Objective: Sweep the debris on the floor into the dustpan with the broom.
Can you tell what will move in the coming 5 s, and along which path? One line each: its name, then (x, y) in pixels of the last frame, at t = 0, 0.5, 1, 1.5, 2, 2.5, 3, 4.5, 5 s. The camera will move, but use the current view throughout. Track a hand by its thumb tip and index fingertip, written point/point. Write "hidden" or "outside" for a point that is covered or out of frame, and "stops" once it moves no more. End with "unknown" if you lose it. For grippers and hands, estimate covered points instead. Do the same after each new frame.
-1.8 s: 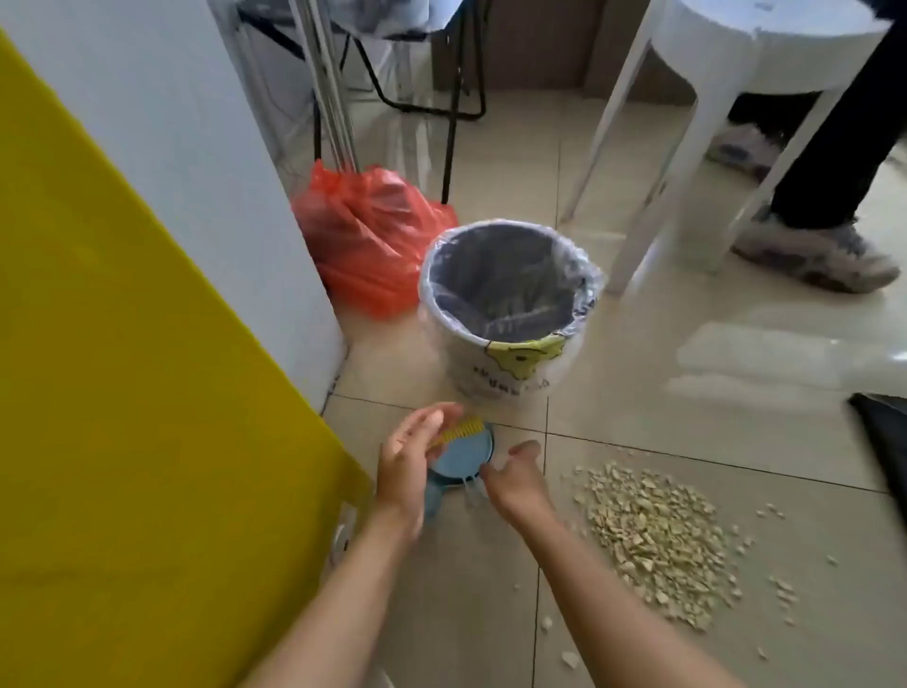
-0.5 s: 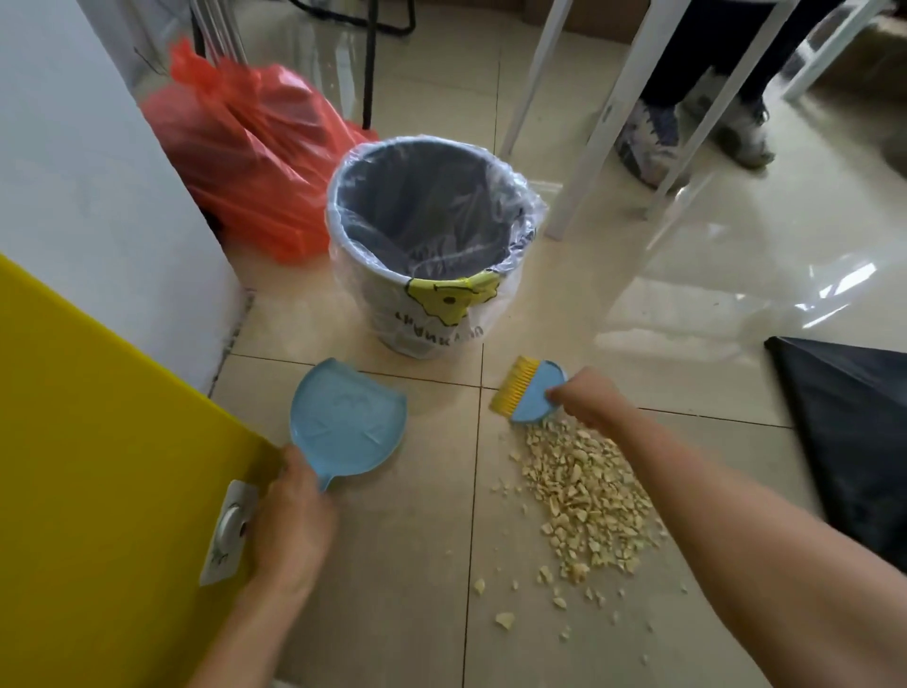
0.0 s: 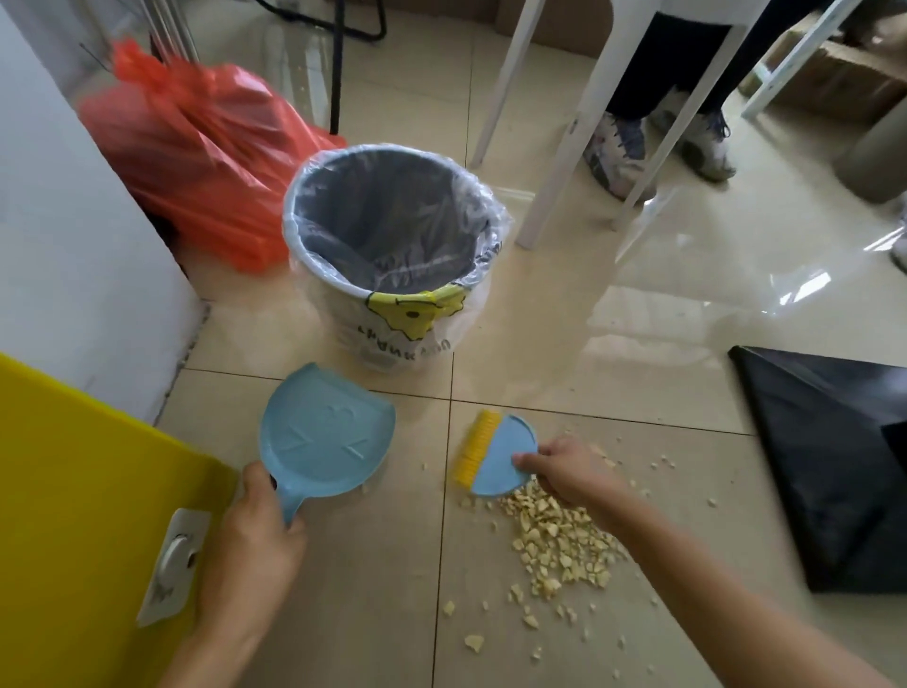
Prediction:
blue dustpan: (326, 436) (331, 436) (312, 406) (344, 467) (350, 487) (347, 489) (366, 497) (460, 555) (506, 535)
blue hand broom with yellow bristles: (497, 454) (516, 482) (298, 596) (399, 523) (531, 492) (493, 552) outside (722, 610) (671, 640)
left hand: (294, 523)/(280, 495) (287, 517)/(271, 491) (276, 470)/(249, 451) (275, 515)/(275, 488) (283, 548)/(293, 532) (284, 546)/(287, 538) (301, 558)/(303, 549) (406, 633)/(405, 618) (457, 598)/(461, 572)
right hand: (516, 459)/(530, 478) (541, 486)/(548, 505) (326, 591)/(338, 607) (418, 513)/(432, 531) (551, 493)/(560, 511) (514, 546)/(527, 555) (466, 679)/(476, 680) (762, 619)/(768, 624) (698, 653)/(683, 644)

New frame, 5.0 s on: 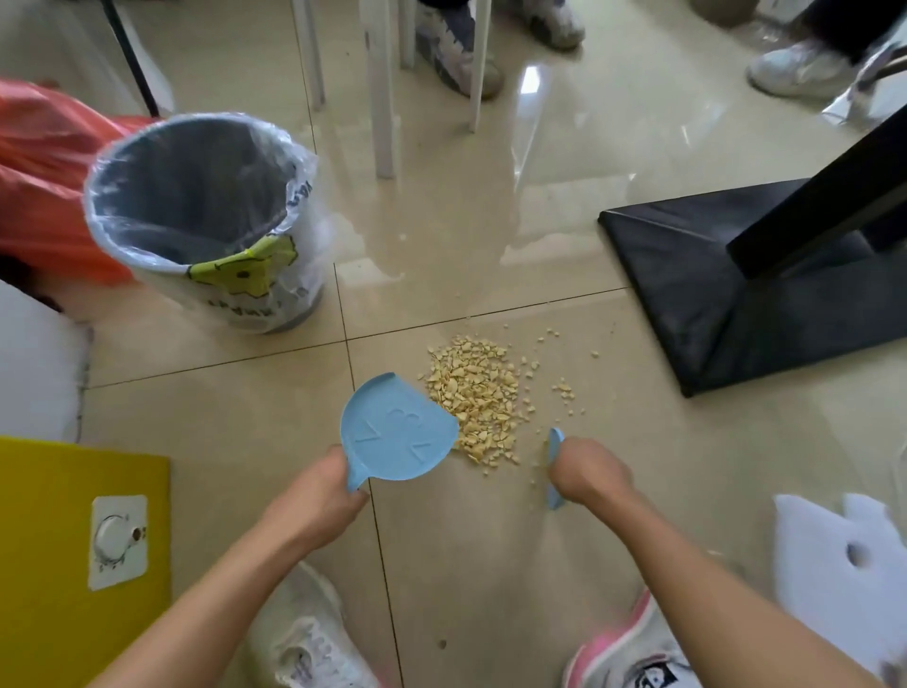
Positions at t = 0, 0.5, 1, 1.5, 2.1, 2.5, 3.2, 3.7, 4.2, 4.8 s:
blue dustpan: (395, 431) (375, 458) (358, 455) (329, 439) (374, 437) (408, 443) (379, 435) (406, 457) (415, 470) (371, 424)
blue hand broom with yellow bristles: (554, 467) (585, 518) (496, 467) (452, 473) (627, 340) (532, 376) (469, 381) (569, 303) (464, 378) (448, 302)
pile of pale yellow debris: (476, 397) (476, 397) (476, 397) (476, 397) (476, 397) (476, 397) (428, 357) (444, 375) (419, 386) (397, 435)
left hand: (356, 488)/(361, 470) (357, 525)/(355, 513) (349, 524)/(346, 512) (328, 507)/(321, 489) (352, 512)/(357, 493) (378, 510)/(382, 495) (347, 500)/(356, 486) (375, 514)/(377, 496) (379, 528)/(387, 490) (347, 489)/(340, 477)
right hand: (570, 468)/(567, 467) (605, 511)/(610, 522) (523, 471)/(528, 489) (472, 459)/(486, 464) (645, 335)/(646, 334) (558, 382)/(558, 385) (482, 385)/(489, 391) (586, 321)/(586, 321) (483, 395)/(487, 396) (465, 325)/(465, 323)

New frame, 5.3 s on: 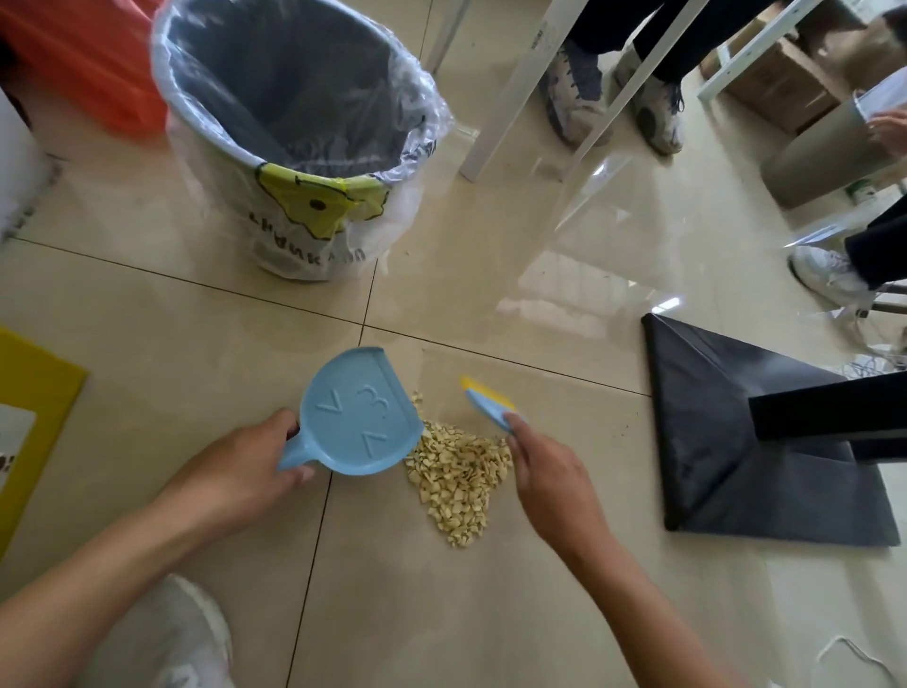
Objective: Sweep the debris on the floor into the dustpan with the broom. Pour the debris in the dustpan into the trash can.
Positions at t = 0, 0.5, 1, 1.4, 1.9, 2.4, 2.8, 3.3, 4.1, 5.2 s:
blue dustpan: (357, 414) (305, 420) (305, 457) (311, 465) (370, 486) (372, 477) (372, 461) (391, 209) (263, 27) outside
blue hand broom with yellow bristles: (489, 404) (418, 375) (498, 419) (538, 449) (489, 433) (416, 458) (511, 416) (560, 266) (371, 102) (345, 108)
pile of pale yellow debris: (458, 477) (458, 477) (458, 477) (458, 477) (450, 485) (399, 485) (395, 463) (415, 192) (273, 101) (273, 101)
left hand: (310, 466)/(297, 446) (245, 472)/(233, 460) (228, 496)/(223, 478) (240, 499)/(235, 483) (320, 502)/(313, 504) (331, 488)/(319, 491) (324, 486)/(311, 487) (344, 265)/(348, 230) (205, 111)/(198, 81) (207, 9)/outside
right hand: (509, 442)/(506, 412) (425, 408)/(418, 393) (518, 447)/(510, 421) (539, 474)/(538, 474) (503, 452)/(498, 465) (440, 451)/(437, 480) (543, 416)/(525, 427) (605, 282)/(584, 281) (406, 95)/(381, 128) (369, 84)/(364, 117)

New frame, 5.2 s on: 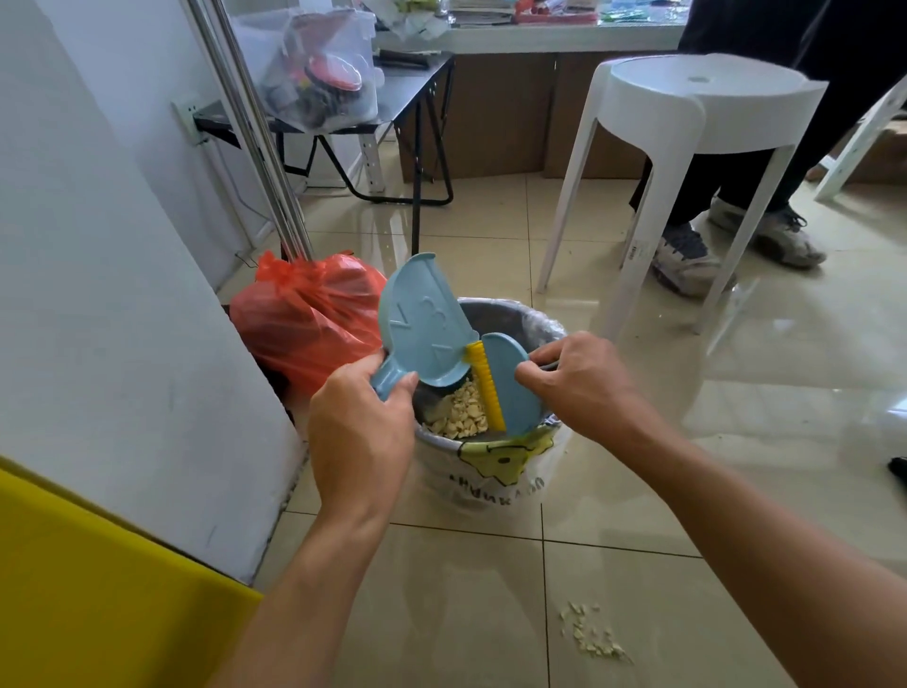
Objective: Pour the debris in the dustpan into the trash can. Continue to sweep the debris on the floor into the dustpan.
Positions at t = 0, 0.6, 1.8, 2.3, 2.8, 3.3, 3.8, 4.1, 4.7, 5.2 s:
blue dustpan: (424, 326) (431, 351) (423, 380) (492, 590) outside outside outside outside (455, 360) (469, 344)
blue hand broom with yellow bristles: (503, 383) (503, 364) (643, 359) (584, 609) outside outside outside outside (549, 304) (524, 383)
pile of pale yellow debris: (459, 413) (459, 413) (459, 413) (459, 413) (459, 413) outside outside outside (457, 372) (492, 422)
left hand: (416, 368)/(400, 351) (421, 384)/(401, 355) (412, 442)/(390, 432) outside/(452, 670) outside outside outside outside (442, 404)/(436, 431) (439, 411)/(426, 354)
right hand: (518, 364)/(518, 382) (522, 350)/(511, 367) (704, 383)/(685, 398) (616, 626)/(602, 642) outside outside outside outside (604, 310)/(578, 305) (554, 365)/(539, 394)

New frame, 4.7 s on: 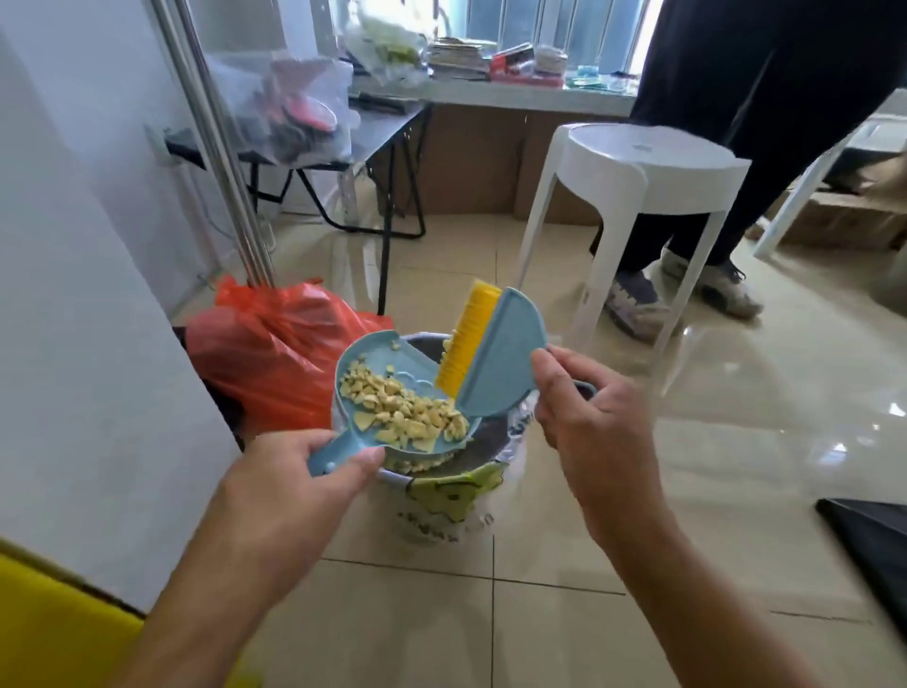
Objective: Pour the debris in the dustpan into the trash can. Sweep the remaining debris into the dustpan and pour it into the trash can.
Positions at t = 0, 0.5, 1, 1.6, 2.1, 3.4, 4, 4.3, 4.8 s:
blue dustpan: (401, 399) (422, 381) (437, 399) (407, 413) (400, 418) outside outside outside outside
blue hand broom with yellow bristles: (492, 349) (472, 421) (473, 399) (468, 369) (626, 446) (560, 509) outside (673, 684) outside
pile of pale yellow debris: (402, 410) (439, 455) stops
left hand: (385, 442)/(379, 469) (388, 446)/(379, 389) (414, 456)/(405, 404) (395, 464)/(371, 414) (368, 513)/(354, 463) outside outside outside outside
right hand: (541, 357)/(519, 350) (502, 404)/(485, 432) (510, 383)/(493, 407) (504, 361)/(482, 366) (668, 473)/(646, 455) (592, 546)/(575, 538) outside outside outside

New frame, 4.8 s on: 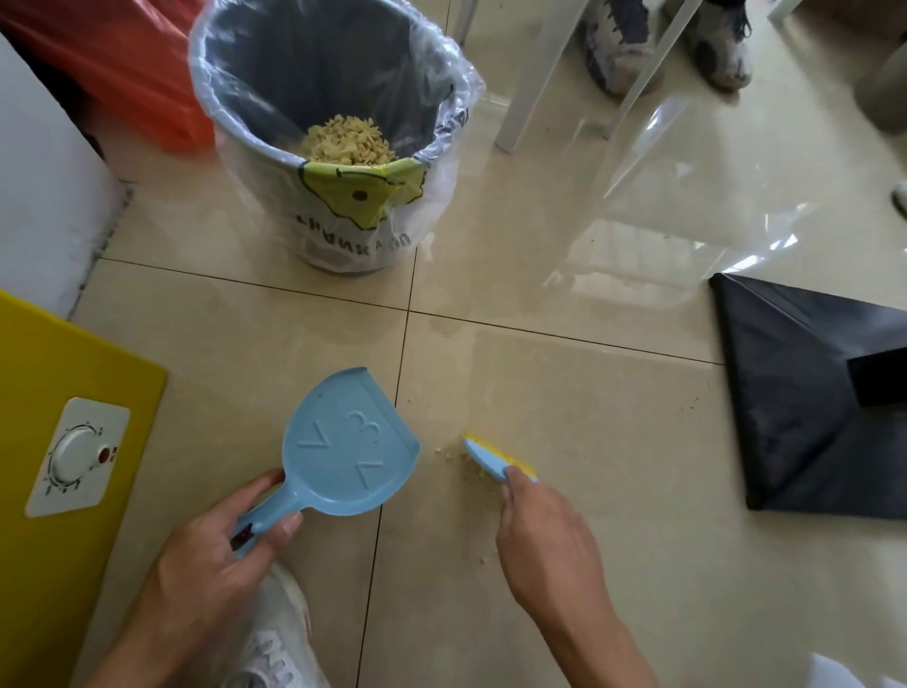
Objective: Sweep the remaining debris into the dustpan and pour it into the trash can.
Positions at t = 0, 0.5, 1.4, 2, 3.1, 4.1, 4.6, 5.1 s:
blue dustpan: (347, 445) (299, 409) (362, 463) (383, 467) (441, 470) (416, 479) (325, 83) (358, 58)
blue hand broom with yellow bristles: (496, 460) (396, 423) (508, 541) (551, 599) (512, 408) (412, 450) (505, 35) (575, 173)
pile of pale yellow debris: (343, 143) (343, 143) (343, 143) (343, 143) (343, 143) (343, 143) (317, 187) (336, 126)
left hand: (306, 510)/(299, 472) (266, 469)/(266, 450) (323, 515)/(320, 489) (341, 520)/(355, 500) (401, 505)/(396, 519) (382, 530)/(394, 540) (323, 210)/(286, 234) (253, 111)/(259, 31)
right hand: (515, 490)/(503, 484) (431, 472)/(403, 432) (527, 517)/(524, 500) (572, 575)/(559, 553) (523, 439)/(517, 438) (443, 474)/(447, 472) (562, 89)/(538, 88) (598, 188)/(579, 195)

